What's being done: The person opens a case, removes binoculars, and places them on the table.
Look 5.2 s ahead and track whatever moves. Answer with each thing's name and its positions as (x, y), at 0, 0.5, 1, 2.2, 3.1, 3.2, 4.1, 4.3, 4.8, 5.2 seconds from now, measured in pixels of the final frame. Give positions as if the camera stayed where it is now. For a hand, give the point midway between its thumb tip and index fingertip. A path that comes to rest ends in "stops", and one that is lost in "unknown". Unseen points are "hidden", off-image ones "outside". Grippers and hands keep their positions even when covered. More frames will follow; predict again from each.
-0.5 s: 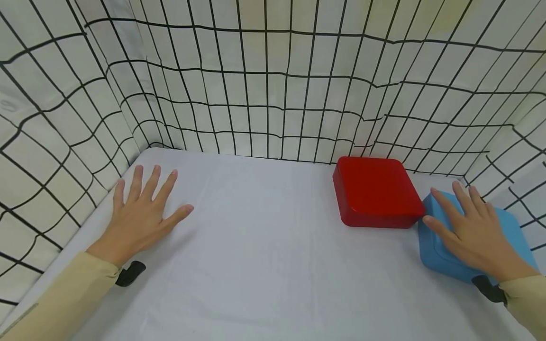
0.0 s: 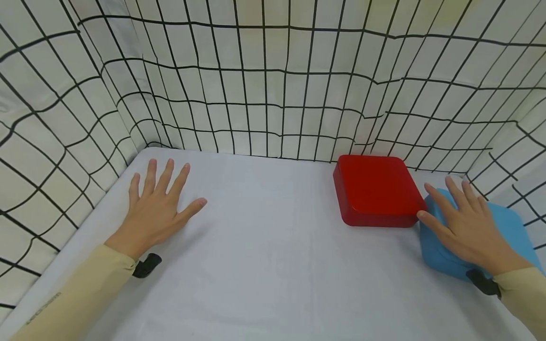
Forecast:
right hand: (411, 198) (401, 194) (388, 185) (375, 167) (373, 163) (373, 163) (375, 163) (377, 164) (384, 163) (380, 167)

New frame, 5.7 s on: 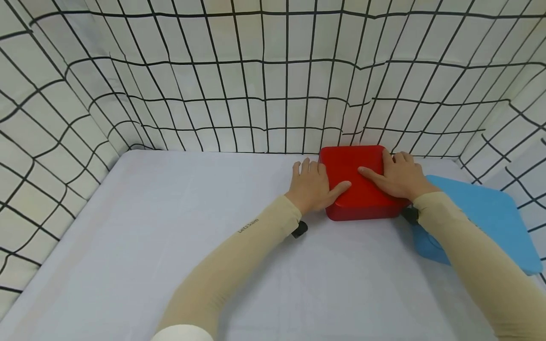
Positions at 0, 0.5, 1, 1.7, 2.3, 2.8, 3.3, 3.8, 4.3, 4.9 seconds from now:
red case lid: (362, 177) (354, 177) (350, 177) (351, 178) (350, 177) (349, 176) (345, 177) (336, 179) (330, 182) (315, 183)
red case base: (360, 191) (353, 192) (349, 192) (350, 192) (350, 192) (349, 191) (344, 191) (336, 194) (329, 196) (315, 198)
left hand: (323, 179) (318, 176) (312, 176) (312, 177) (312, 176) (311, 177) (307, 179) (298, 182) (291, 184) (276, 186)
right hand: (362, 160) (358, 162) (357, 165) (359, 171) (358, 169) (358, 169) (354, 171) (345, 173) (340, 177) (327, 179)

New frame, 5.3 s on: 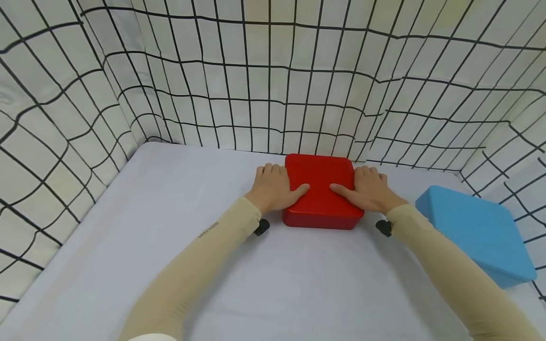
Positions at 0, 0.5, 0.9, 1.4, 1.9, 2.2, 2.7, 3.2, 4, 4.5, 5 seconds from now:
red case lid: (322, 185) (310, 185) (304, 184) (294, 183) (286, 183) (281, 183) (274, 182) (265, 182) (245, 183) stops
red case base: (321, 199) (310, 199) (303, 198) (294, 197) (285, 197) (281, 197) (274, 196) (265, 195) (245, 197) stops
left hand: (284, 184) (273, 184) (266, 182) (257, 182) (248, 181) (244, 182) (238, 181) (229, 181) (210, 180) stops
right hand: (332, 183) (322, 181) (314, 180) (306, 180) (298, 181) (294, 182) (289, 182) (279, 181) (261, 182) stops

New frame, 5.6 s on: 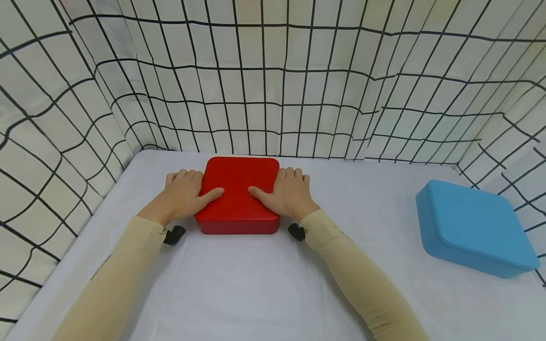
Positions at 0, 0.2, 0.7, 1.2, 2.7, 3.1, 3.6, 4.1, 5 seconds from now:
red case lid: (240, 189) (239, 191) (235, 197) (231, 205) (232, 210) (232, 214) (231, 220) (231, 226) (232, 228)
red case base: (240, 203) (239, 205) (236, 211) (232, 217) (232, 223) (232, 227) (232, 233) (232, 239) (232, 241)
left hand: (203, 187) (202, 191) (198, 196) (194, 204) (193, 208) (192, 212) (192, 218) (191, 224) (191, 225)
right hand: (256, 186) (255, 189) (252, 195) (250, 202) (250, 207) (250, 212) (251, 216) (251, 222) (260, 221)

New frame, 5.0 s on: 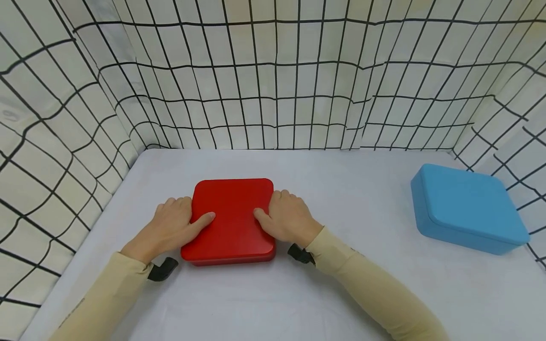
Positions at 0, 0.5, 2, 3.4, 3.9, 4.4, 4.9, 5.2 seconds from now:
left hand: (193, 216) (193, 214) (186, 202) (186, 202) (185, 202) stops

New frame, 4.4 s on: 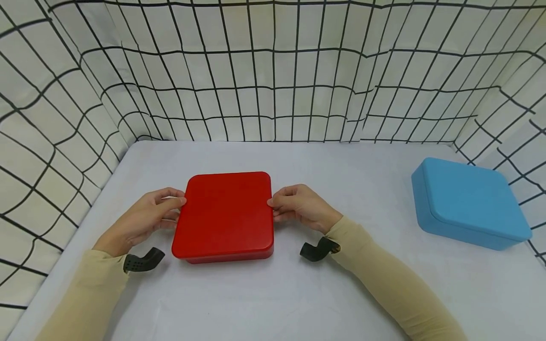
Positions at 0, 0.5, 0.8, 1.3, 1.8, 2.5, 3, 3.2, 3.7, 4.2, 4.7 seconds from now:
red case lid: (225, 213) (225, 211) (225, 210) (227, 208) (226, 207) (226, 199) (226, 193) (227, 189) (229, 181) (229, 173) (230, 162)
left hand: (178, 199) (176, 196) (175, 196) (176, 196) (175, 195) (176, 187) (176, 181) (177, 178) (179, 169) (180, 162) (182, 152)
right hand: (259, 204) (260, 200) (260, 199) (261, 194) (261, 192) (261, 185) (261, 179) (260, 175) (262, 167) (262, 159) (262, 151)

